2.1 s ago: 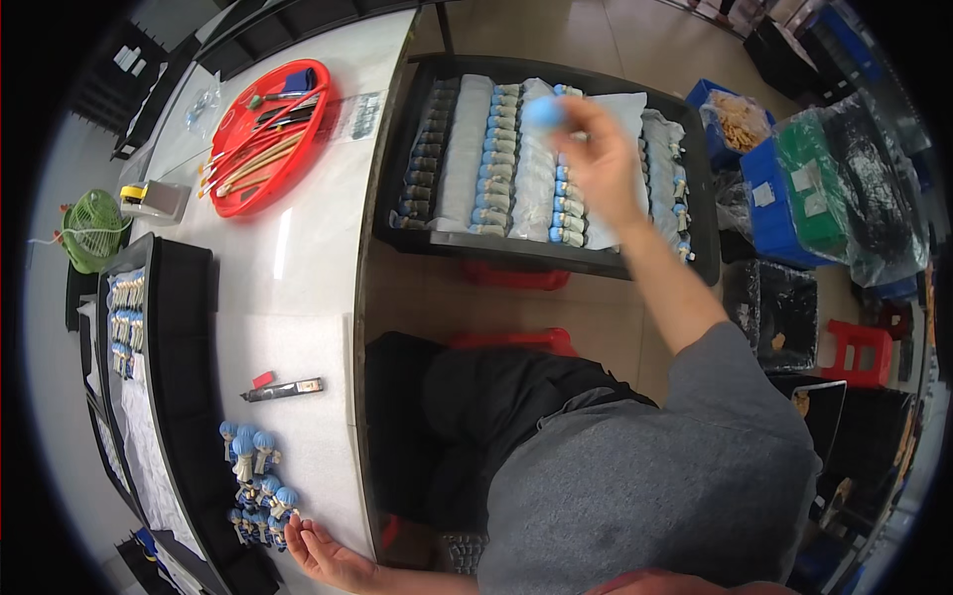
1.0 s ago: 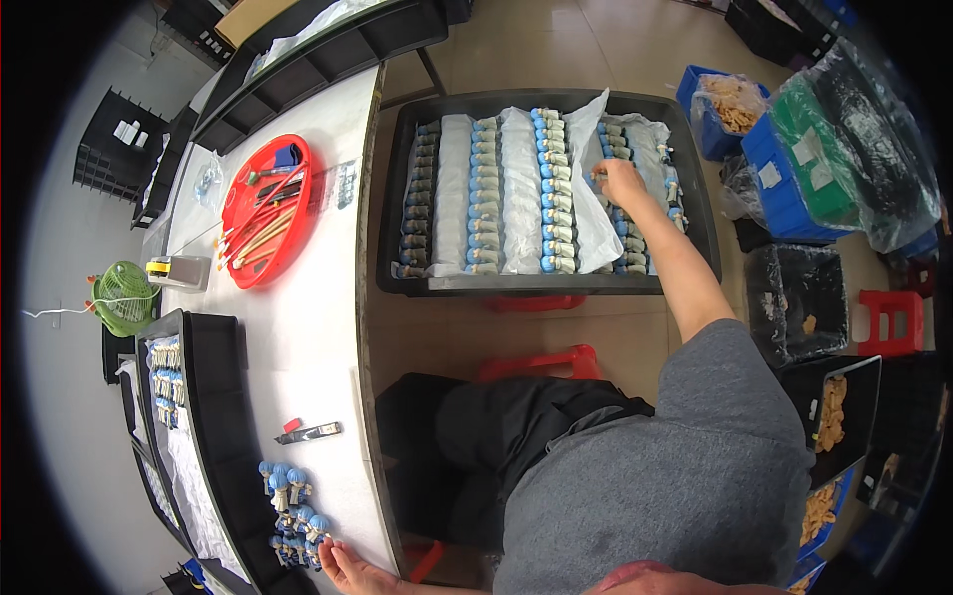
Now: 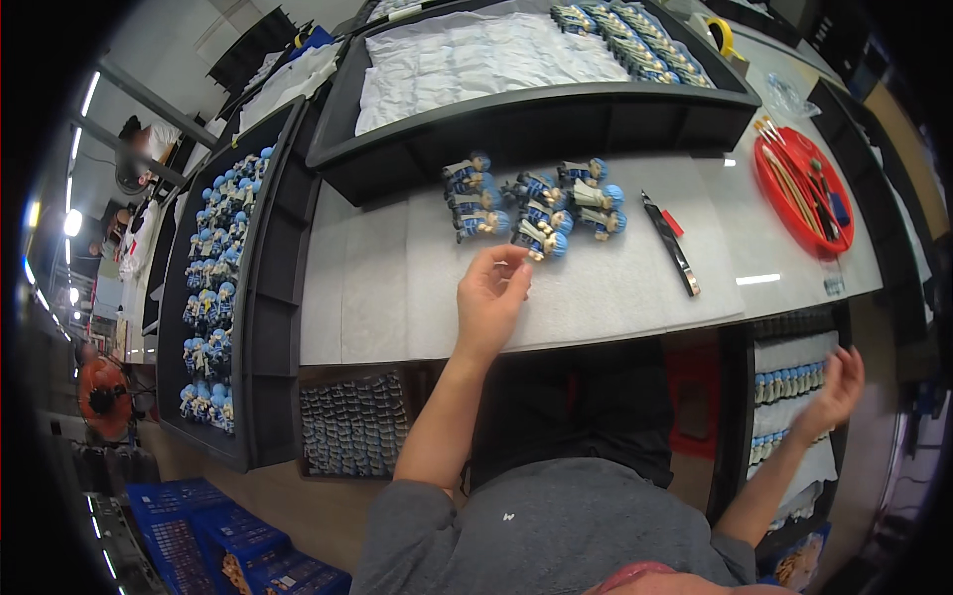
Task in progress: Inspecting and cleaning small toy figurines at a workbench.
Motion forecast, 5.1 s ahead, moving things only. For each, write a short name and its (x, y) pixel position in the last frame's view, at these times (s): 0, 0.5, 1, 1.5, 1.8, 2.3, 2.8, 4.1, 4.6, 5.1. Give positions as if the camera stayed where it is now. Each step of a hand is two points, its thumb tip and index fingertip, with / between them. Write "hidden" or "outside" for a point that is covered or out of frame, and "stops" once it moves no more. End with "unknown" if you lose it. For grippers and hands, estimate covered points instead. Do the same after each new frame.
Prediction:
blue-haired figurine: (541, 242) (541, 242) (543, 245) (546, 283) (528, 275) (520, 260) (519, 263) (524, 266) (519, 266) (533, 272)
small red eraser: (672, 223) (672, 223) (672, 223) (672, 223) (675, 220) (679, 216) (588, 251) (674, 203) (677, 221) (677, 221)
left hand: (527, 269)/(524, 253) (535, 273)/(532, 259) (526, 268)/(515, 249) (545, 285)/(546, 256) (532, 268)/(524, 235) (497, 247)/(509, 228) (507, 253)/(511, 240) (498, 252)/(513, 234) (487, 250)/(510, 234) (512, 258)/(522, 240)
right hand: (834, 365)/(848, 353) (580, 204)/(571, 166) (563, 258)/(566, 234) (565, 278)/(541, 259) (661, 215)/(650, 191) (687, 224)/(680, 205) (591, 258)/(583, 238) (678, 201)/(686, 189) (544, 277)/(539, 264) (547, 299)/(555, 254)

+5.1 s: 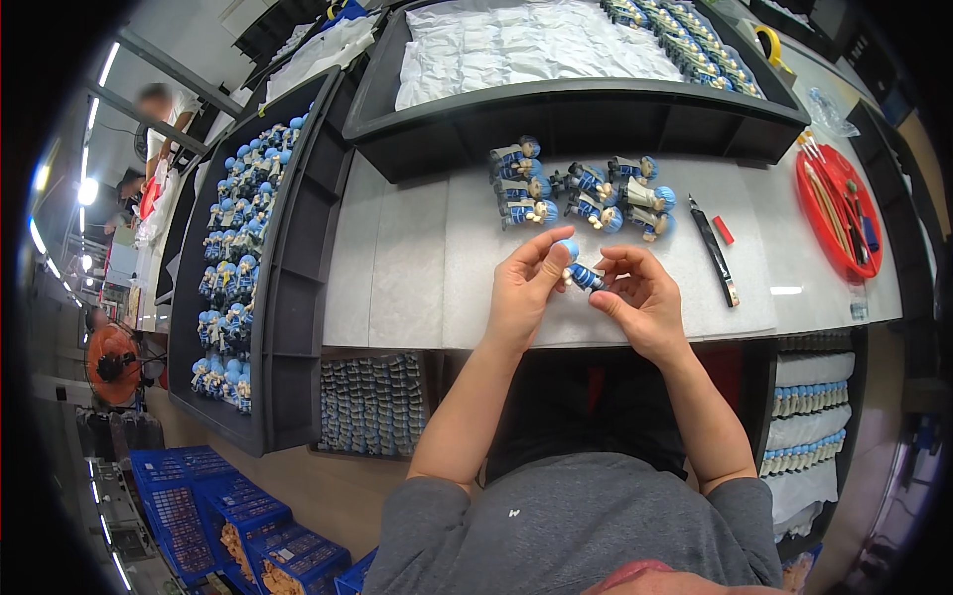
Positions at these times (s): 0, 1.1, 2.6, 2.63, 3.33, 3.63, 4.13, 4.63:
blue-haired figurine: (579, 268) (579, 261) (793, 487) (793, 485) hidden hidden hidden hidden
blue-haired figurine: (648, 195) (648, 195) (648, 195) (648, 195) (648, 195) (648, 196) (647, 197) (600, 240)
white tissue paper sheet: hidden (832, 486) (794, 488) stops
left hand: (559, 252)/(568, 232) (547, 270)/(550, 227) (489, 229)/(507, 212) (488, 229)/(505, 212) (522, 249)/(528, 229) (543, 264)/(547, 243) (574, 277)/(582, 262) (576, 269)/(578, 232)
right hand: (591, 296)/(602, 251) (589, 278)/(593, 251) (790, 491)/(796, 489) (790, 487)/(797, 485) (804, 498)/(809, 498) (861, 467)/(872, 476) (659, 222)/(655, 185) (601, 263)/(618, 203)

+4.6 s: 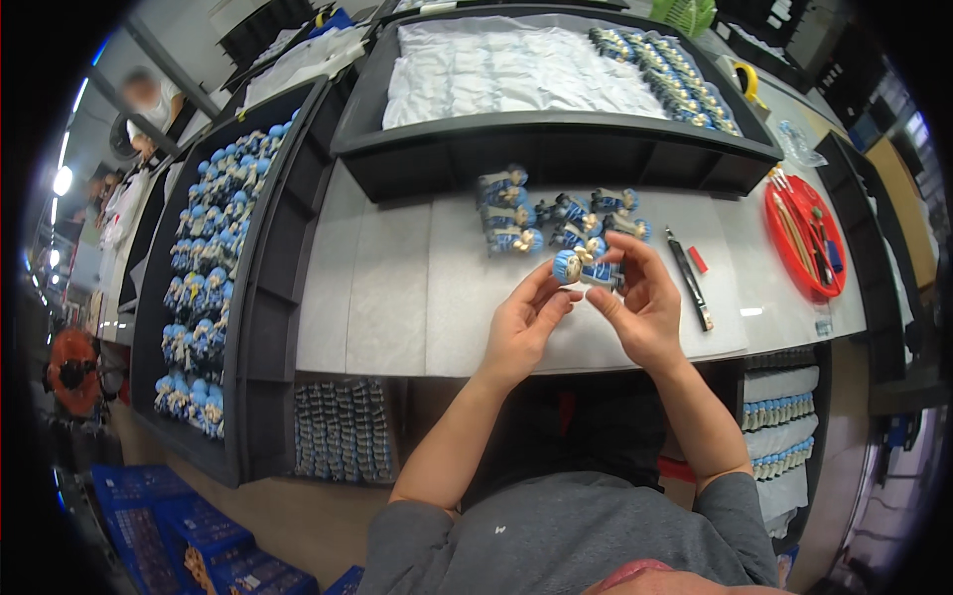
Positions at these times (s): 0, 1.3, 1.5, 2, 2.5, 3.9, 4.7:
blue-haired figurine: (585, 269) (556, 283) (560, 284) (559, 288) (557, 295) (590, 287) (778, 507)
left hand: (562, 298)/(563, 261) (536, 284)/(540, 254) (542, 290)/(542, 254) (545, 295)/(543, 260) (546, 315)/(542, 256) (509, 287)/(512, 252) (474, 269)/(487, 253)
right hand: (588, 292)/(607, 235) (564, 319)/(575, 270) (570, 311)/(579, 267) (568, 316)/(579, 266) (566, 317)/(578, 267) (609, 307)/(622, 273) (780, 499)/(783, 503)

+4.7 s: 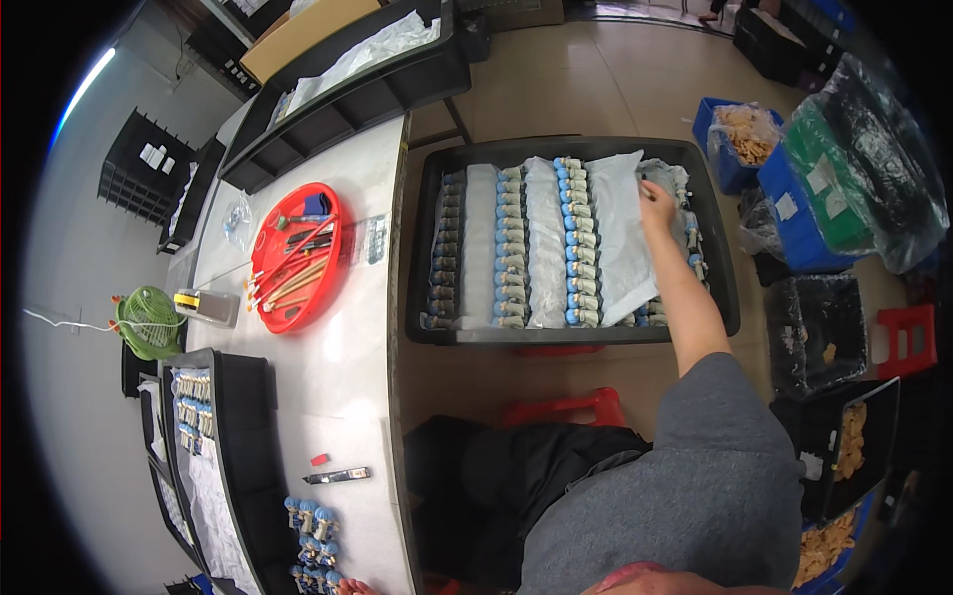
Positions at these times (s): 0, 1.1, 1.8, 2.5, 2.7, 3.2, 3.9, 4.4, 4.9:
blue-haired figurine: (335, 585) (335, 585) (335, 585) (335, 585) (335, 585) (335, 585) (338, 560) (347, 561) (346, 560)
white tissue paper sheet: (621, 238) (617, 235) (599, 275) (545, 381) stops
right hand: (636, 191)/(642, 183) (612, 211)/(610, 205) (509, 178)/(514, 140) (370, 562)/(352, 566) (369, 556)/(353, 556) (368, 559)/(353, 559) (364, 568)/(336, 553) (358, 557)/(343, 551) (364, 566)/(339, 552)

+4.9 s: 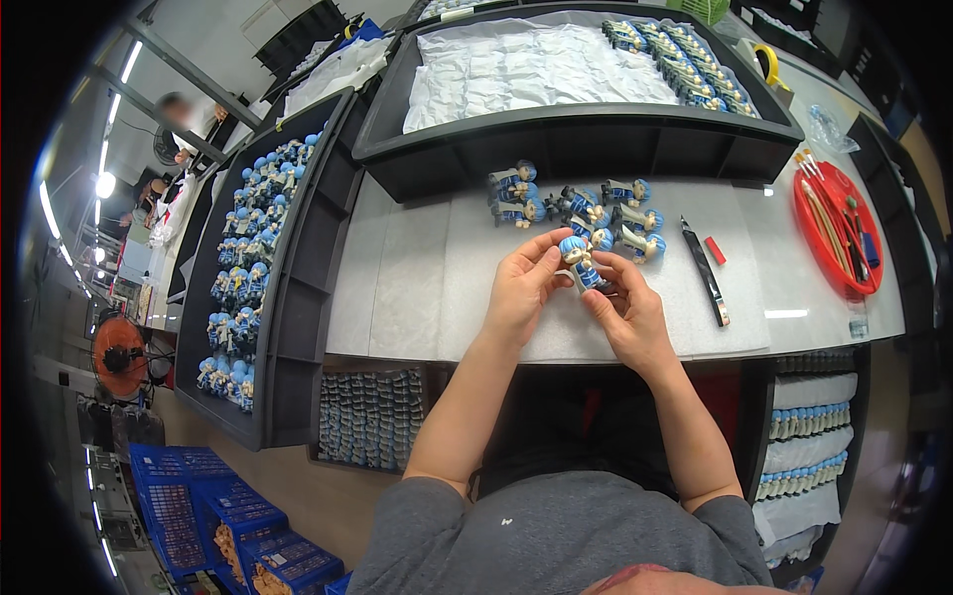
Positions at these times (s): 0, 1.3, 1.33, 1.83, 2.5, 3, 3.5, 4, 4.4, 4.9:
blue-haired figurine: (581, 263) (590, 274) (589, 275) (586, 273) (588, 275) (587, 274) (587, 277) (587, 284) (587, 298) (592, 308)
left hand: (556, 247)/(569, 233) (576, 270)/(584, 241) (576, 269)/(585, 241) (572, 264)/(574, 235) (587, 287)/(586, 245) (582, 275)/(574, 237) (584, 277)/(575, 241) (589, 283)/(584, 255) (601, 307)/(592, 287) (605, 311)/(597, 292)
right hand: (585, 294)/(595, 257) (592, 301)/(605, 255) (591, 302)/(605, 255) (589, 303)/(606, 254) (594, 285)/(606, 259) (630, 295)/(616, 250) (619, 279)/(613, 256) (625, 279)/(615, 255) (690, 262)/(692, 236) (707, 259)/(708, 245)

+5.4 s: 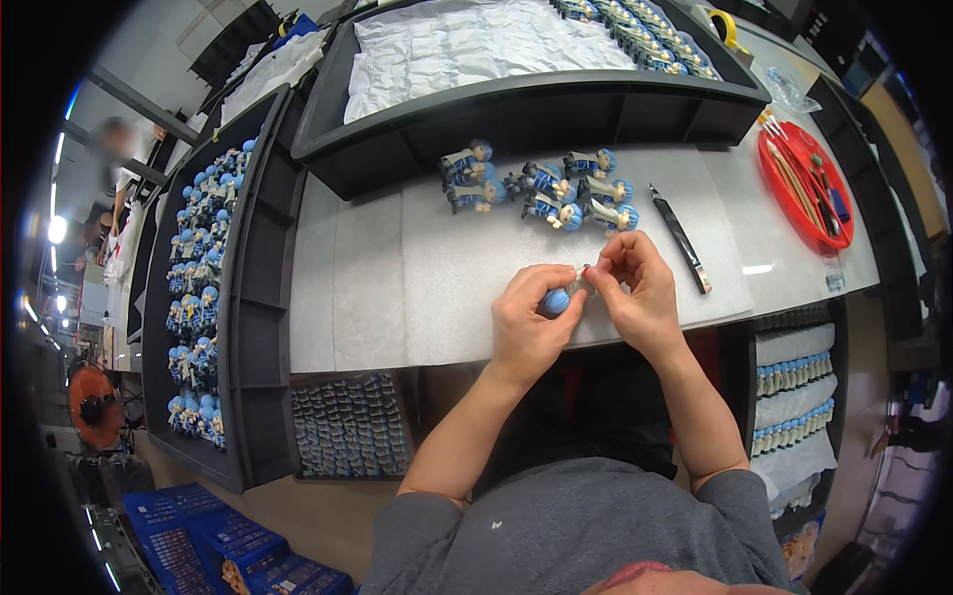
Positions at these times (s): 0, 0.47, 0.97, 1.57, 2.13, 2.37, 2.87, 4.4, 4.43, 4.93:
blue-haired figurine: (566, 293) (565, 290) (564, 287) (564, 289) (564, 281) (563, 279) (558, 281) (833, 444) (829, 453) (794, 492)
small red eraser: (588, 271) (590, 271) (597, 265) (596, 268) (665, 225) (702, 207) (697, 223) stops
white tissue paper sheet: (794, 463) (794, 463) (794, 463) (794, 463) (794, 463) (794, 463) (794, 463) (782, 460) (779, 459) (765, 456)
left hand: (583, 292)/(574, 274) (582, 291)/(572, 272) (580, 292)/(569, 273) (579, 290)/(569, 274) (578, 291)/(567, 265) (578, 290)/(567, 260) (560, 291)/(540, 257) (513, 268)/(514, 247) (513, 268)/(515, 247) (521, 269)/(523, 251)
right hand: (591, 271)/(604, 257) (598, 266)/(617, 256) (598, 264)/(623, 256) (597, 264)/(622, 258) (668, 223)/(691, 224) (706, 207)/(719, 205) (597, 277)/(600, 246) (833, 445)/(836, 447) (828, 452)/(830, 455) (795, 492)/(793, 499)

